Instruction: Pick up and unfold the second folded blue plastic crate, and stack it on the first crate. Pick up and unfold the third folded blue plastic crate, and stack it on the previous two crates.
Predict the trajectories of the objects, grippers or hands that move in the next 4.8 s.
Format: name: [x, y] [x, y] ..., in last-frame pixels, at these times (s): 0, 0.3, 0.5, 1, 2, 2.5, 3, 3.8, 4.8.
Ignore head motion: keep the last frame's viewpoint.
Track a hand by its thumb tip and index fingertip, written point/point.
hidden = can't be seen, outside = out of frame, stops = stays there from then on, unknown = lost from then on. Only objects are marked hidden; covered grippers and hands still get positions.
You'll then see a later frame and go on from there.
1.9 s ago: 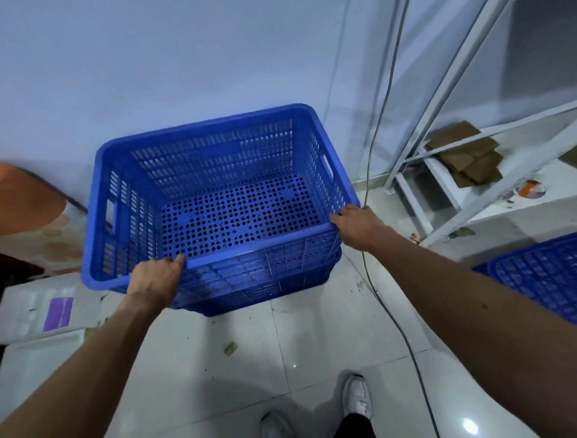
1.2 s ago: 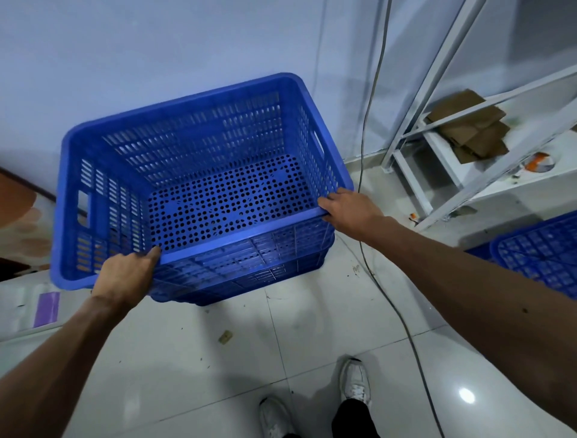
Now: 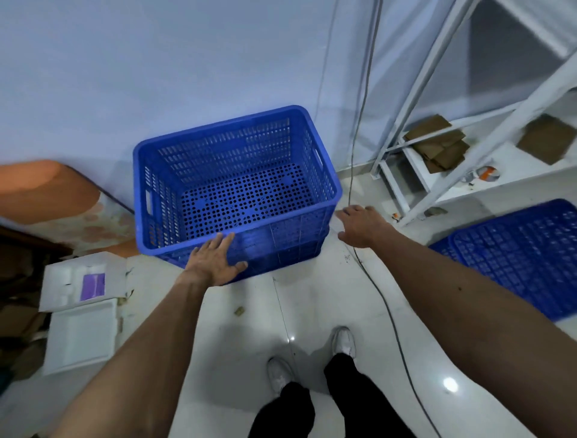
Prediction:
blue plastic crate: [518, 257] [518, 257] [518, 257] [518, 257] [518, 257] [508, 264] [504, 265] [546, 301] [563, 301]
left hand: [246, 261]/[231, 230] [327, 280]/[313, 242] [390, 294]/[374, 252] outside/[538, 338] [523, 240]/[510, 235] [487, 230]/[480, 220] [480, 228]/[480, 218] [512, 269]/[500, 255] outside/[566, 282]
right hand: [340, 232]/[339, 211] [410, 290]/[412, 260] [481, 331]/[484, 298] outside outside [559, 306]/[559, 317] [566, 306]/[557, 314] outside outside

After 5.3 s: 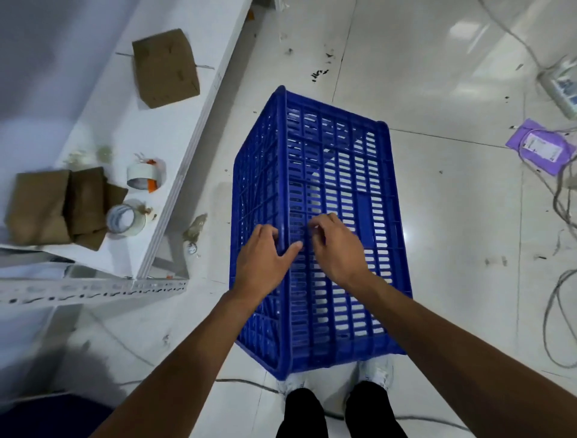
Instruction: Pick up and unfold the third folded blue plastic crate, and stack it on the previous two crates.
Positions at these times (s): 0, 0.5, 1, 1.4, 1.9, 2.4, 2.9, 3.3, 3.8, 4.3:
blue plastic crate: [316, 230] [287, 236] [296, 235] [308, 228] [355, 218] [340, 225] [297, 249] [285, 249] [282, 246] [293, 252]
left hand: [299, 239]/[280, 241] [236, 251]/[222, 247] [240, 265]/[228, 265] [250, 258]/[244, 257] [299, 247]/[299, 250] [332, 218]/[324, 229] [246, 268]/[225, 262] [226, 274]/[214, 268] [212, 258]/[201, 256] [218, 254]/[210, 274]
right hand: [313, 228]/[311, 227] [343, 250]/[373, 229] [362, 221]/[358, 238] [368, 218]/[362, 235] [415, 207]/[410, 228] [334, 241]/[344, 245] [326, 266]/[335, 257] [343, 244]/[354, 229] [347, 217]/[354, 218] [356, 209]/[364, 215]

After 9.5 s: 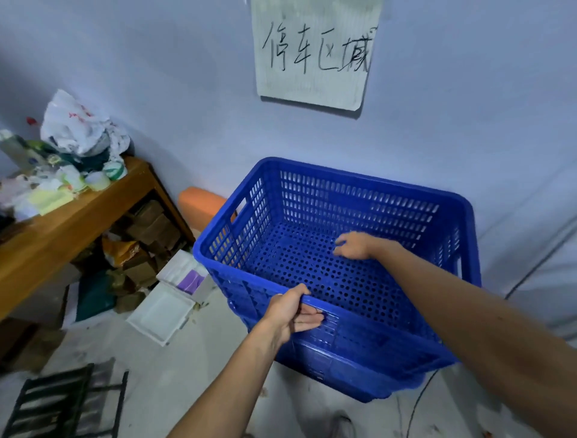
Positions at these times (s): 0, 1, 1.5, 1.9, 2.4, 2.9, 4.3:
blue plastic crate: [338, 266] [319, 279] [327, 275] [332, 273] [332, 272] [337, 268] [329, 285]
left hand: [309, 296]/[313, 310] [316, 305]/[314, 319] [263, 284]/[270, 279] [271, 291]/[284, 283] [264, 292]/[276, 292] [267, 295]/[278, 286] [244, 358]/[254, 300]
right hand: [333, 253]/[339, 247] [389, 339]/[401, 342] [388, 333]/[410, 343] [401, 338]/[426, 350] [399, 340]/[420, 333] [398, 338]/[420, 333] [400, 365]/[426, 342]

